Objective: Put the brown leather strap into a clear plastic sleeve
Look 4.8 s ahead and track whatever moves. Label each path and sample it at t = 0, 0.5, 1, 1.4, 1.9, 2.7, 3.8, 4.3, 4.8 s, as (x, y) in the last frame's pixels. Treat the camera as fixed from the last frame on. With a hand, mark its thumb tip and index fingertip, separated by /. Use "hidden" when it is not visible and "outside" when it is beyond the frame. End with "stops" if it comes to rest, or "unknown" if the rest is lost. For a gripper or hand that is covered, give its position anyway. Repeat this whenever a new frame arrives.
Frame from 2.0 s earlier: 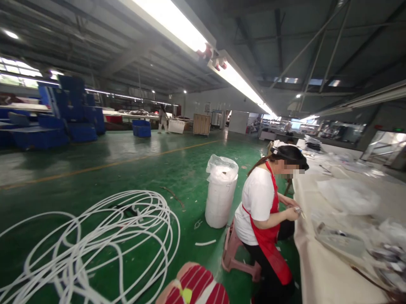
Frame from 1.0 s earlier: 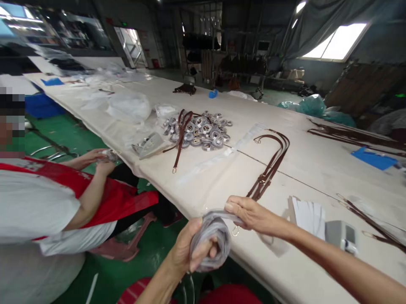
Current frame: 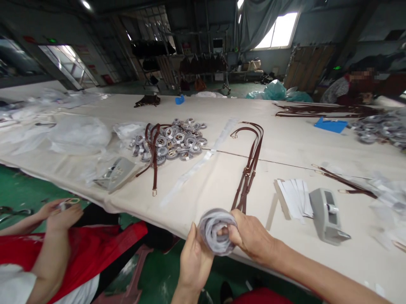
coiled strap in plastic sleeve: (217, 231) (225, 271) (238, 223) (257, 221) (254, 223) (243, 218) (266, 221) (273, 225) (273, 225)
white paper strip: (272, 210) (272, 210) (272, 210) (272, 210) (277, 204) (262, 197) (257, 211) stops
left hand: (200, 222)/(213, 225) (228, 260)/(233, 262) (239, 233)/(238, 225) (257, 227)/(254, 219) (257, 226)/(253, 226) (235, 222)/(239, 219) (267, 218)/(256, 218) (270, 219)/(269, 230) (269, 220)/(269, 231)
right hand: (227, 227)/(228, 228) (224, 268)/(226, 249) (253, 227)/(247, 226) (260, 222)/(258, 238) (268, 215)/(268, 218) (273, 202)/(270, 201) (271, 219)/(266, 231) (275, 228)/(273, 243) (286, 241)/(279, 238)

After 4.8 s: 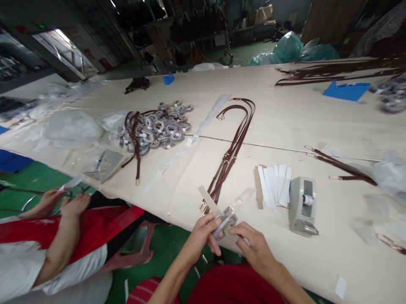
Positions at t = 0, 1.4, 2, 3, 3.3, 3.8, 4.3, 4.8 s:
coiled strap in plastic sleeve: (226, 223) (234, 240) (241, 218) (237, 211) (236, 212) (245, 212) (252, 212) (250, 211)
white paper strip: (214, 208) (242, 240) (239, 221) (232, 210) (231, 210) (240, 210) (249, 214) (247, 214)
piece of clear tape: hidden hidden hidden hidden (305, 218) (305, 230) (259, 222) (250, 217)
left hand: (222, 219)/(223, 228) (234, 231)/(236, 237) (239, 217)/(238, 223) (234, 211)/(229, 210) (233, 212)/(228, 210) (243, 212)/(237, 211) (252, 214)/(249, 216) (248, 214)/(248, 215)
right hand: (236, 239)/(228, 237) (240, 233)/(228, 234) (248, 229)/(248, 230) (313, 222)/(312, 224) (307, 216)/(310, 225) (305, 227)/(306, 236) (266, 223)/(265, 231) (251, 215)/(255, 227)

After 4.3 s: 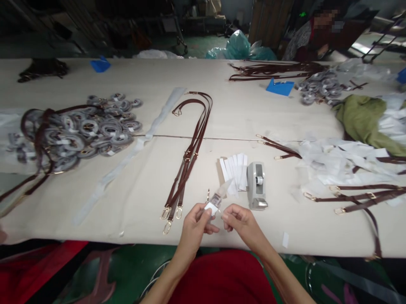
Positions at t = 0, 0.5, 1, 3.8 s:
piece of clear tape: (219, 215) (211, 212) (209, 211) hidden
left hand: (213, 209)/(211, 212) (209, 211)/(211, 211) (207, 207)/(209, 214) (122, 185)/(122, 184)
right hand: (224, 214)/(226, 221) (211, 210)/(217, 220) (214, 212)/(215, 217) unknown

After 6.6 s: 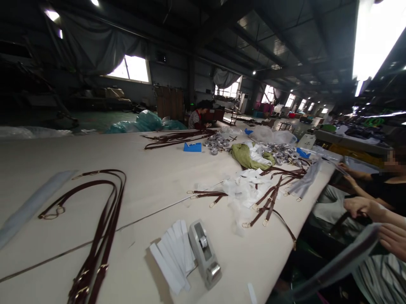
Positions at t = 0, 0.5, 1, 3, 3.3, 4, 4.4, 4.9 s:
long clear plastic sleeve: (336, 267) outside hidden hidden hidden hidden hidden hidden
brown leather strap: (101, 258) (101, 258) (101, 258) (102, 299) outside outside hidden hidden
right hand: (251, 286)/outside outside unknown

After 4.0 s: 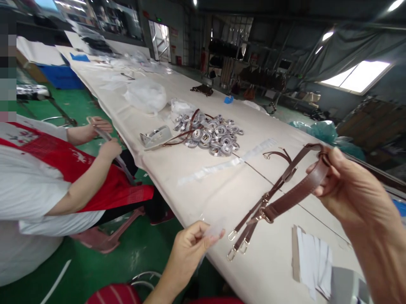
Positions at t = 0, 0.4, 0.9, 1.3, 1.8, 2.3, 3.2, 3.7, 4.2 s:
long clear plastic sleeve: (213, 234) (221, 230) (221, 234) (217, 236) (220, 240) (244, 253) (269, 271) (263, 276) (256, 267)
brown leather strap: (299, 190) (296, 178) (274, 183) (258, 186) (271, 189) (306, 204) (295, 196) (292, 197) (273, 206)
left hand: (218, 235)/(214, 241) (223, 232)/(222, 238) (224, 236)/(220, 242) (223, 240)/(220, 238) (228, 241)/(224, 241) (253, 251)/(247, 247) (281, 273)/(276, 280) (281, 265)/(267, 266) (269, 269)/(261, 277)
right hand: (330, 154)/(321, 154) (313, 140)/(307, 138) (283, 153)/(280, 157) (276, 158)/(277, 162) (296, 169)/(296, 170) (359, 192)/(351, 191) (354, 202)/(338, 196) (330, 233)/(317, 221) (287, 253)/(282, 237)

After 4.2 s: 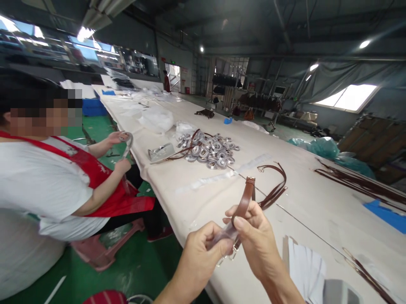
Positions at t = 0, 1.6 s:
long clear plastic sleeve: (222, 240) (215, 269)
brown leather strap: (245, 200) (256, 223)
left hand: (231, 240)/(226, 248) (227, 270)/(219, 275)
right hand: (237, 219)/(238, 213) (280, 196)/(276, 198)

